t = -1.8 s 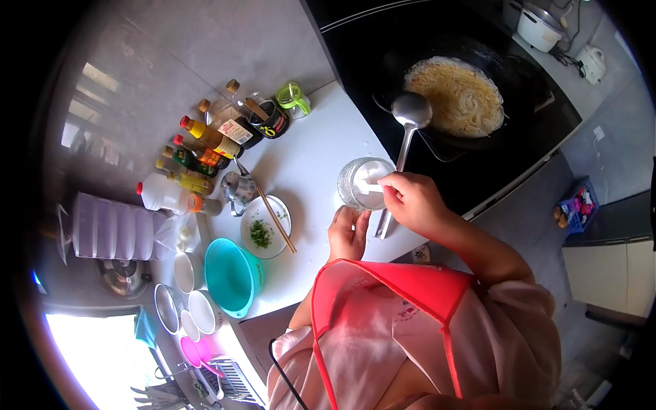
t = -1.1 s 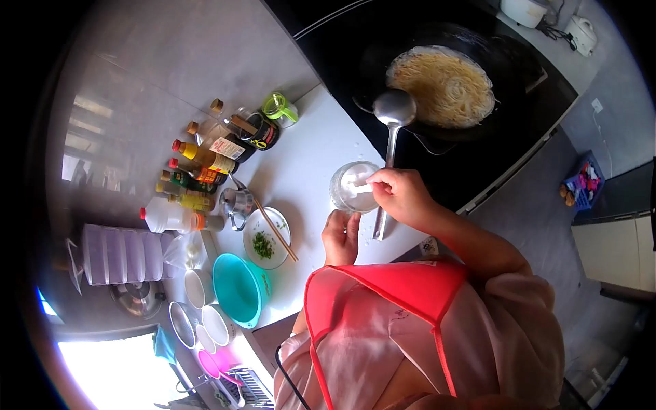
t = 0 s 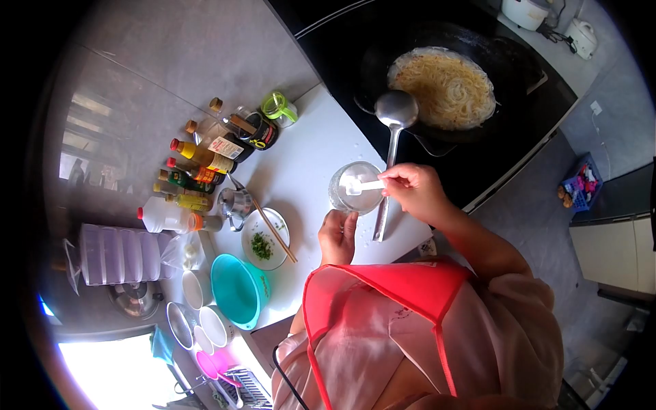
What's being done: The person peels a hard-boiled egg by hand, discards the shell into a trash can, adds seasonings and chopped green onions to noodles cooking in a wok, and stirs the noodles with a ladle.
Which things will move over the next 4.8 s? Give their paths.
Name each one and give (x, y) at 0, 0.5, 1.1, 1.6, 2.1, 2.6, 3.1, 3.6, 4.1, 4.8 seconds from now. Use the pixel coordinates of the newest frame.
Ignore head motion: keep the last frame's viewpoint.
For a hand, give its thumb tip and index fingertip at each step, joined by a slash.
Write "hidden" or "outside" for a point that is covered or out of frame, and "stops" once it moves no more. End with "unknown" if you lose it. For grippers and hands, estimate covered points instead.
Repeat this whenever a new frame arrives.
glass seasoning jar: (356, 189) (358, 187) (365, 186) (366, 186) (369, 181) (366, 179) (356, 185) (303, 207) (314, 182) (316, 110)
small white plastic spoon: (367, 186) (457, 80) (376, 187) (375, 189) (406, 153) (467, 76) (406, 139) (302, 205) hidden hidden
white jar lid: hidden hidden hidden hidden (341, 196) (341, 196) (338, 203) (335, 208) (307, 179) (307, 100)
left hand: (354, 215)/(348, 223) (352, 212)/(351, 219) (365, 213)/(356, 221) (369, 212)/(360, 219) (365, 207)/(363, 215) (368, 203)/(369, 212) (354, 208)/(355, 217) (302, 227)/(309, 233) (315, 195)/(322, 204) (313, 117)/(320, 124)
right hand: (385, 181)/(380, 177) (478, 84)/(473, 80) (392, 185)/(388, 178) (385, 186)/(383, 182) (431, 144)/(424, 140) (485, 74)/(481, 72) (432, 127)/(424, 127) (339, 204)/(342, 196) (309, 174)/(312, 169) (393, 211)/(391, 206)

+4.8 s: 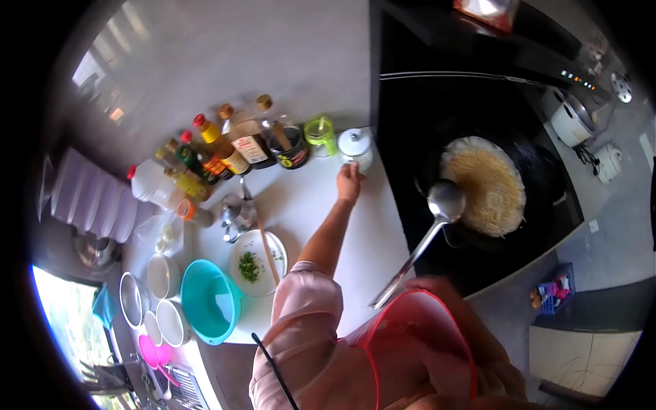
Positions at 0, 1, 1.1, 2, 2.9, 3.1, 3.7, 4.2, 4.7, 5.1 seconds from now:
pair of wooden chopsticks: (268, 249) (270, 255) (272, 254) (462, 218) (504, 179) (500, 174) (506, 173) (518, 205) (506, 200) (496, 195)
large white bowl: (171, 323) (171, 323) (171, 323) (171, 323) (171, 323) (171, 323) (171, 323) (170, 322) (186, 336) (176, 315)
left hand: (353, 162)/(356, 171) (282, 287)/(268, 291) (282, 286)/(273, 294) (265, 295)/(277, 299) (260, 310)/(269, 312) (212, 331)/(232, 330) (205, 329)/(218, 329) (183, 339)/(186, 332) (193, 353)/(191, 343) (199, 322)/(200, 307)
right hand: (408, 295)/(407, 288) (361, 315)/(358, 306) (338, 305)/(332, 294) (469, 261)/(473, 255) (520, 170)/(515, 169) (520, 164)/(517, 163) (521, 163)/(519, 163) (527, 202)/(526, 198) (524, 193)/(524, 184) (513, 198)/(512, 192)

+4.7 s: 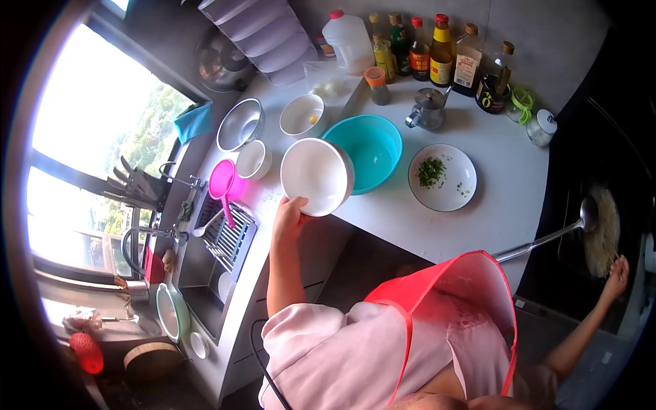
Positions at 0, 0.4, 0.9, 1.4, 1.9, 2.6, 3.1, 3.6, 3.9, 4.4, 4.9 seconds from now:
pair of wooden chopsticks: (611, 254) (608, 244) (609, 237) (618, 247) (621, 272) (621, 234) (625, 201) (615, 212) (628, 235) (499, 216) (491, 221)
large white bowl: (316, 177) (327, 150) (477, 190) (498, 212) (501, 212) (498, 209) (499, 201) stops
left hand: (304, 199)/(306, 189) (343, 172)/(356, 160) (459, 213)/(464, 214) (480, 229)/(479, 229) (485, 229)/(484, 223) (487, 217)/(478, 214) (486, 222)/(476, 221) (480, 214)/(478, 219) (475, 203)/(473, 210) (406, 134)/(410, 135) (378, 72)/(367, 63)
right hand: (621, 259)/(623, 254) (620, 252)/(620, 248) (619, 242)/(617, 240) (632, 248)/(629, 249) (639, 262)/(633, 268) (635, 233)/(630, 233) (640, 206)/(635, 204) (634, 209)/(627, 212) (639, 240)/(637, 236) (498, 239)/(500, 229) (508, 241)/(506, 227)

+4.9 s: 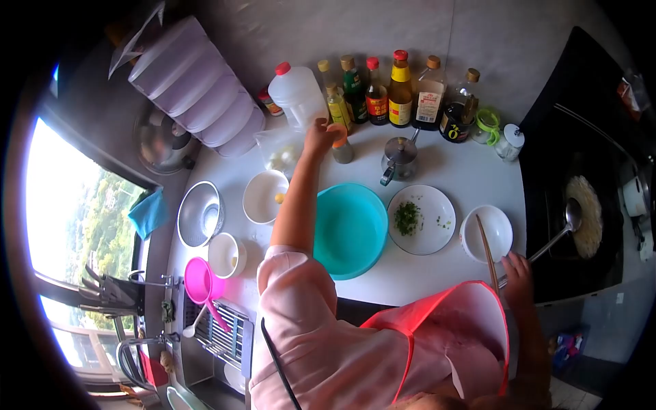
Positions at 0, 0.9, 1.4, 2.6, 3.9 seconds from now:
pepper grinder with orange cap: (339, 143) (404, 181) (470, 228) (509, 254) (510, 269)
left hand: (342, 130)/(326, 120) (398, 153)/(400, 141) (474, 213)/(472, 214) (517, 257)/(514, 253) (518, 268)/(517, 260)
right hand: (509, 272)/(505, 260) (429, 233)/(453, 191) (505, 248)/(504, 230) (544, 267)/(540, 259) (532, 256)/(519, 262)

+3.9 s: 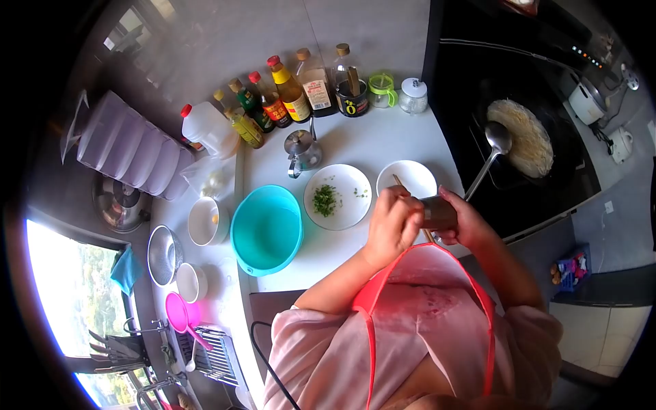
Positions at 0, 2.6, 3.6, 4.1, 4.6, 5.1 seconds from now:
pepper grinder with orange cap: (430, 213) (439, 211) (438, 208) (418, 193) (426, 203) (405, 207)
left hand: (412, 206)/(410, 199) (429, 210)/(422, 199) (427, 204)/(424, 204) (379, 172)/(393, 179) (410, 203)/(409, 191) (372, 187)/(387, 193)
right hand: (443, 191)/(434, 202) (451, 186)/(441, 201) (446, 184)/(439, 203) (431, 205)/(440, 171) (440, 177)/(430, 197) (421, 218)/(424, 185)

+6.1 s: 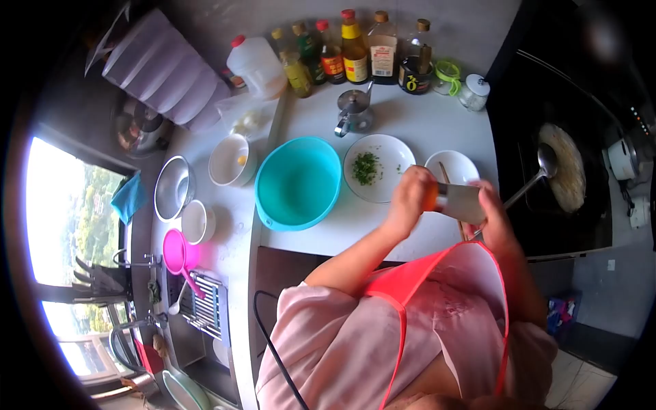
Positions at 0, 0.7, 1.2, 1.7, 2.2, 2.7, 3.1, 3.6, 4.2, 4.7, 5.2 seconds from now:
pepper grinder with orange cap: (453, 201) (472, 199) (477, 198) (477, 199) (477, 204) (479, 209) (496, 194) (482, 192) (486, 206) (477, 194) (473, 203)
left hand: (424, 178)/(432, 183) (443, 172)/(449, 179) (451, 176)/(455, 181) (450, 174)/(455, 179) (464, 192)/(465, 194) (471, 198)/(470, 197) (483, 181)/(480, 176) (452, 161)/(461, 169) (478, 198)/(479, 201) (448, 164)/(457, 171) (458, 187)/(461, 184)
right hand: (479, 197)/(469, 197) (494, 202)/(491, 190) (494, 200)/(484, 195) (493, 195)/(496, 180) (492, 191)/(481, 197) (489, 201)/(471, 209) (512, 180)/(494, 192) (507, 198)/(507, 181) (501, 190)/(482, 201) (504, 196)/(495, 188) (501, 186)/(484, 187)

